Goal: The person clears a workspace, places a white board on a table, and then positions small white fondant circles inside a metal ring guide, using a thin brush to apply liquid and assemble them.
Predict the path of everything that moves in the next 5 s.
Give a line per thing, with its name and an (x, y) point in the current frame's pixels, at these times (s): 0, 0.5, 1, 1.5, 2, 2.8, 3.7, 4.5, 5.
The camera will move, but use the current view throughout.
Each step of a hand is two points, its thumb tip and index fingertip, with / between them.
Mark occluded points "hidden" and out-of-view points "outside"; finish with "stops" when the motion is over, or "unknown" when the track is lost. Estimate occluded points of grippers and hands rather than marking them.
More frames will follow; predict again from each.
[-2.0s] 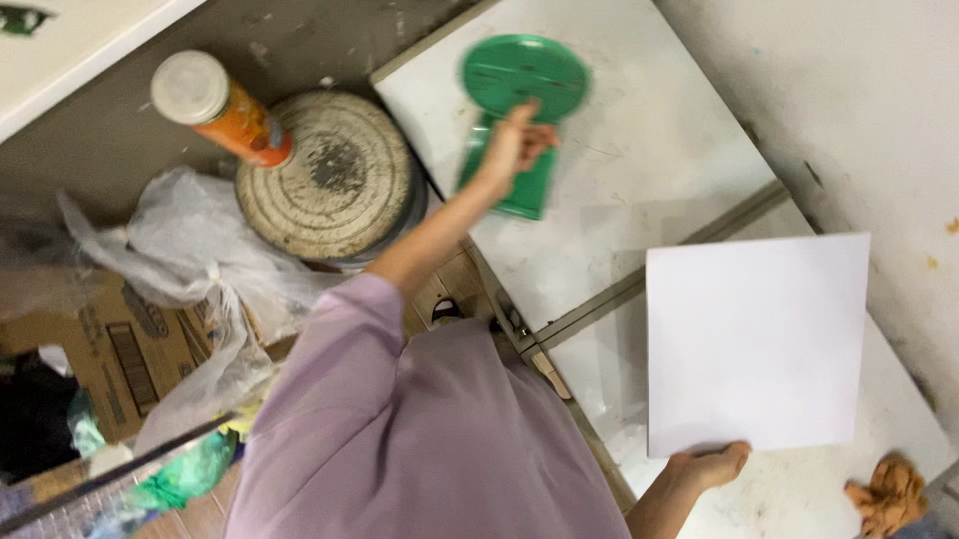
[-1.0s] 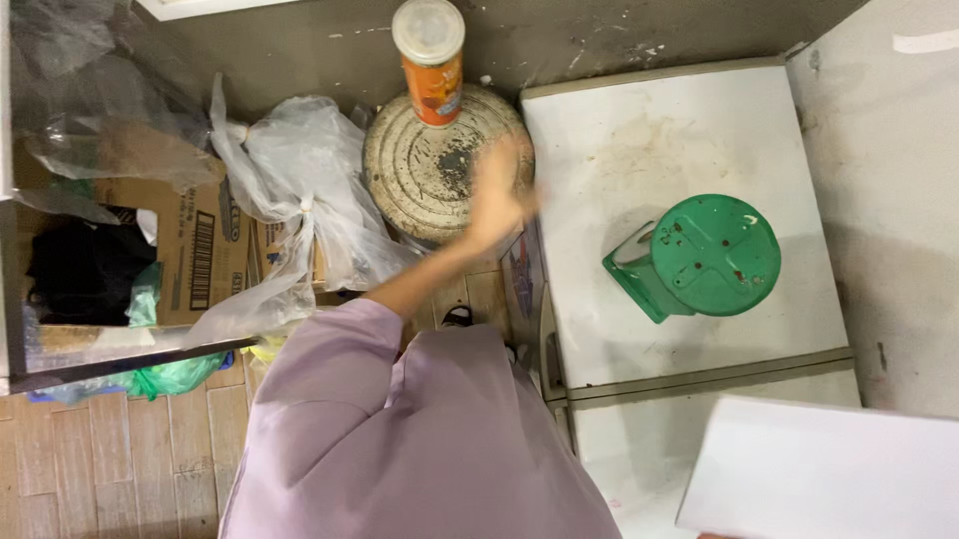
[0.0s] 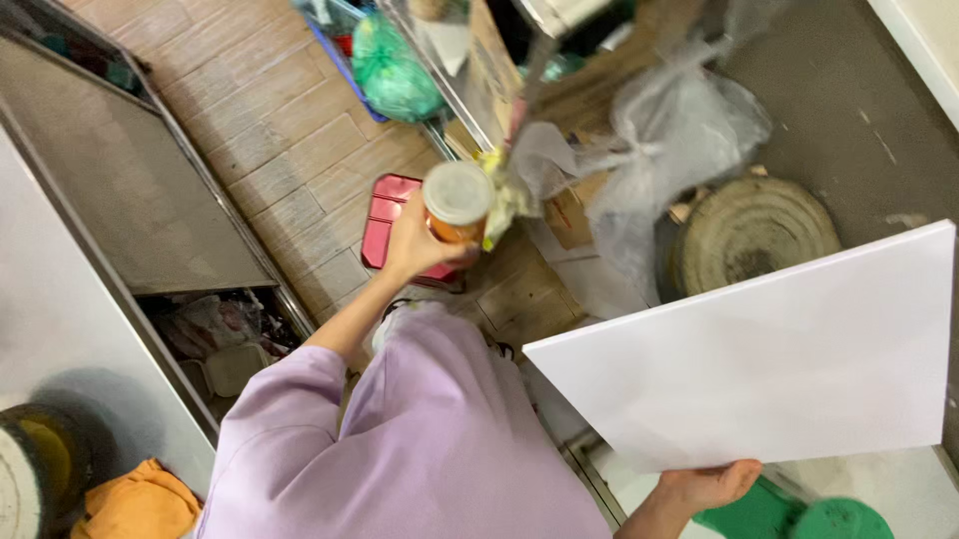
white square board: (757, 359) (638, 344) (628, 516) outside (737, 490) outside (330, 186) outside outside
orange canister with clear lid: (457, 204) (452, 15) (444, 23) (444, 23) (444, 23) (444, 23) hidden hidden hidden
worn round metal turntable: (757, 240) (757, 240) (757, 240) (757, 240) (757, 240) (735, 306) (121, 348) outside outside
left hand: (472, 244)/(448, 184) (459, 53)/(427, 4) (454, 150)/(429, 110) (680, 313)/(672, 309) (721, 346)/(713, 352) (685, 301)/(681, 291) (140, 450)/(123, 414) outside outside
right hand: (757, 456)/(761, 427) (603, 430)/(625, 399) outside/(575, 533) outside outside outside (394, 232)/(376, 196) (12, 130)/(4, 138) outside

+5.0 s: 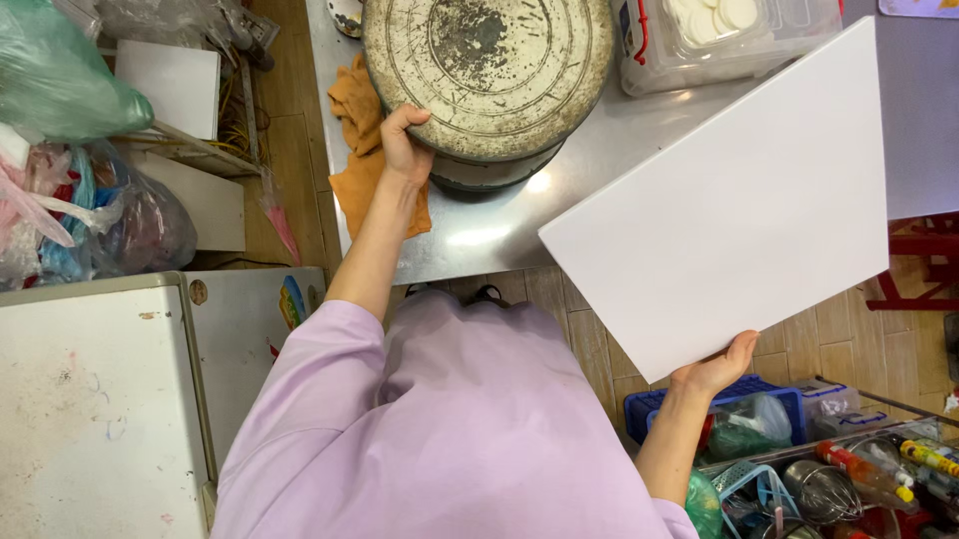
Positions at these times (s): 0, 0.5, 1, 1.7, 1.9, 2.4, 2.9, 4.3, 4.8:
white square board: (727, 207) (679, 137) (484, 43) (504, 34) (512, 42) (533, 60) (526, 68) stops
worn round metal turntable: (487, 60) (478, 58) hidden hidden hidden hidden (426, 100) hidden hidden
flat orange cloth: (378, 198) (378, 198) (378, 198) (378, 198) (378, 198) (378, 198) (385, 200) (371, 212) (345, 242)
left hand: (419, 110)/(430, 90) (410, 117)/(427, 96) (327, 105)/(367, 89) (372, 78)/(381, 85) (383, 87)/(392, 88) (402, 131)/(366, 108) (416, 255)/(398, 214) (332, 220)/(338, 181) (303, 219)/(317, 182)
right hand: (756, 333)/(749, 306) (742, 259)/(730, 232) (612, 51)/(608, 41) (599, 66)/(569, 73) (611, 79)/(580, 84) (632, 112)/(602, 114) (513, 242)/(507, 243) (347, 205)/(344, 185) (308, 196)/(316, 156)

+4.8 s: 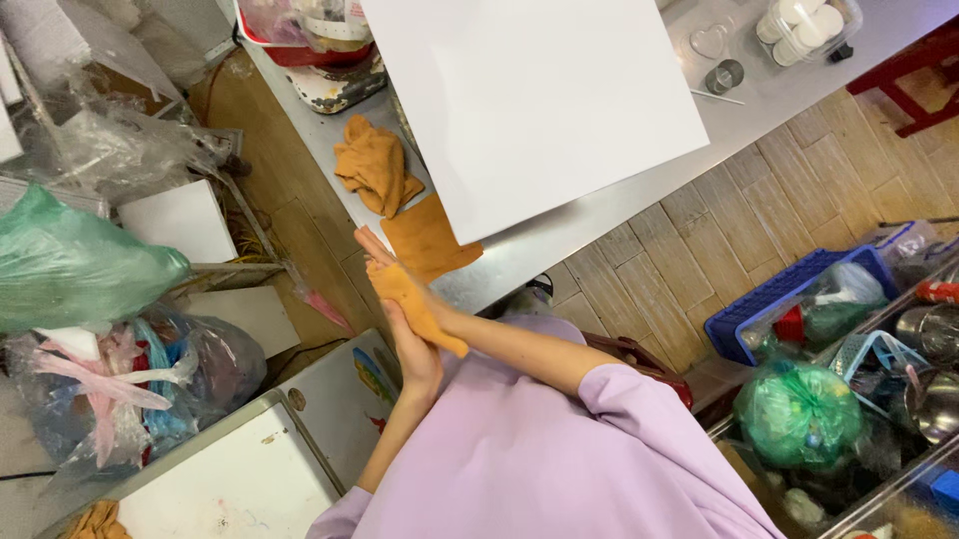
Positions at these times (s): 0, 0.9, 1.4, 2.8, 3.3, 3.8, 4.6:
white square board: (532, 87) (538, 67) (539, 74) (526, 70) stops
flat orange cloth: (414, 304) (454, 272) (454, 272) (454, 272) (454, 272) (429, 251) (492, 257)
left hand: (385, 303)/(377, 264) (433, 202)/(431, 187) (474, 187)/(469, 185) (455, 190)/(411, 167) (410, 215)/(390, 199) (454, 269)/(421, 250) (637, 249)/(617, 226)
right hand: (374, 280)/(363, 241) (663, 191)/(692, 127) (608, 214)/(597, 155) (562, 48)/outside (518, 322)/(491, 317) (487, 300)/(472, 269) (689, 224)/(692, 203)

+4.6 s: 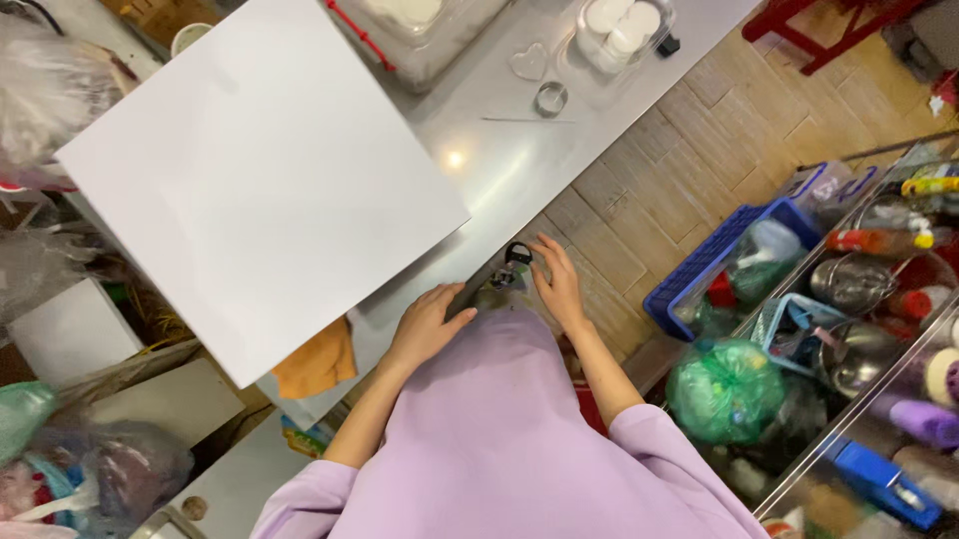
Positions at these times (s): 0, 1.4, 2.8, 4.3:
thin white brush: (527, 120) (863, 376) hidden outside
left hand: (473, 312)/(459, 285) (824, 329)/(828, 334) outside (746, 525)/(754, 525)
right hand: (534, 266)/(532, 245) (862, 380)/(836, 363) outside outside

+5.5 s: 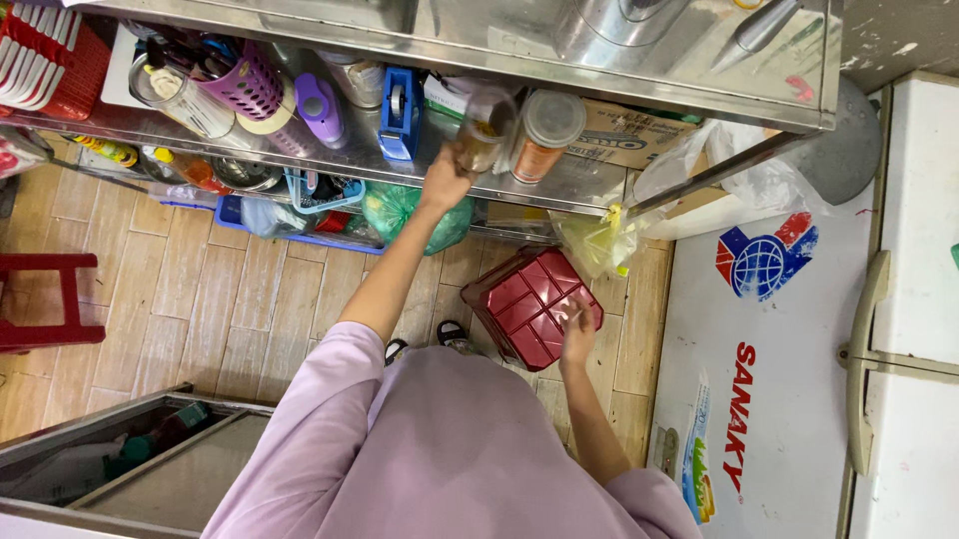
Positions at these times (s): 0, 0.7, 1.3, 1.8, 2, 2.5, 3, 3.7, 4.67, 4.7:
thin white brush: (580, 317) (440, 247) outside outside outside outside outside outside stops
left hand: (475, 171)/(459, 141) (366, 285)/(362, 273) outside outside outside outside outside outside outside outside
right hand: (575, 297)/(575, 285) (435, 242)/(426, 249) outside outside outside outside outside outside outside outside

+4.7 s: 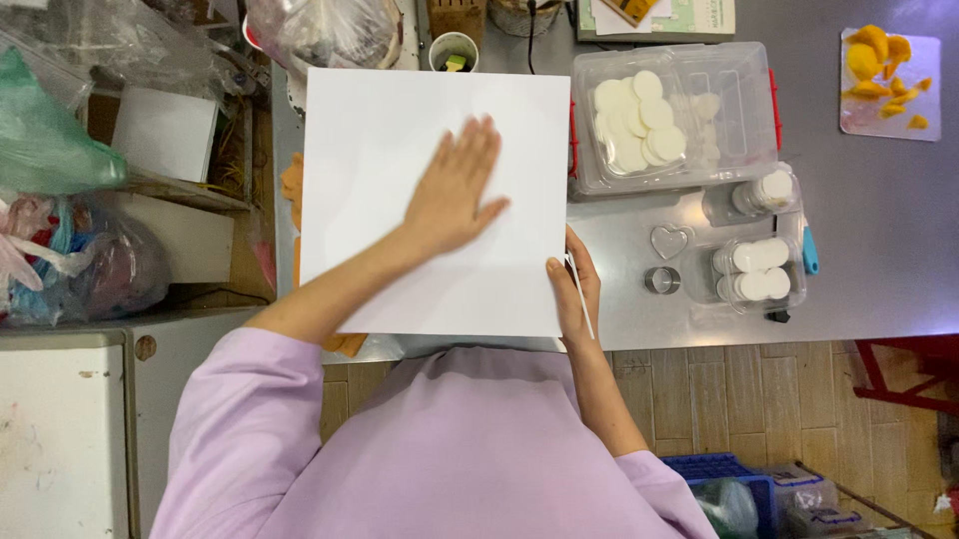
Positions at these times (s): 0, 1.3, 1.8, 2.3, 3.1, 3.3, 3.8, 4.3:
thin white brush: (580, 296) (613, 273) (638, 271) stops
round metal ring cutter: (662, 280) (662, 280) (652, 281) (534, 264) (420, 250) stops
clear plastic lid: (638, 123) (638, 123) (638, 123) (638, 123) (638, 123) (637, 122) (643, 124) (760, 149)
small clear tub with stack of white discs: (766, 192) (766, 192) (766, 192) (766, 192) (766, 192) (766, 192) (766, 192) (783, 180)
left hand: (504, 201)/(491, 134) (593, 292)/(576, 255) (578, 320)/(574, 304) (552, 305)/(529, 240) (464, 297)/(443, 244) (547, 329)/(551, 289) (637, 260)/(635, 243) (599, 191)/(584, 192)
right hand: (550, 265)/(557, 227) (622, 276)/(606, 254) (650, 292)/(660, 265) (546, 296)/(556, 211) (603, 190)/(617, 157) (612, 187)/(622, 175) (624, 172)/(638, 171) (869, 157)/(857, 155)

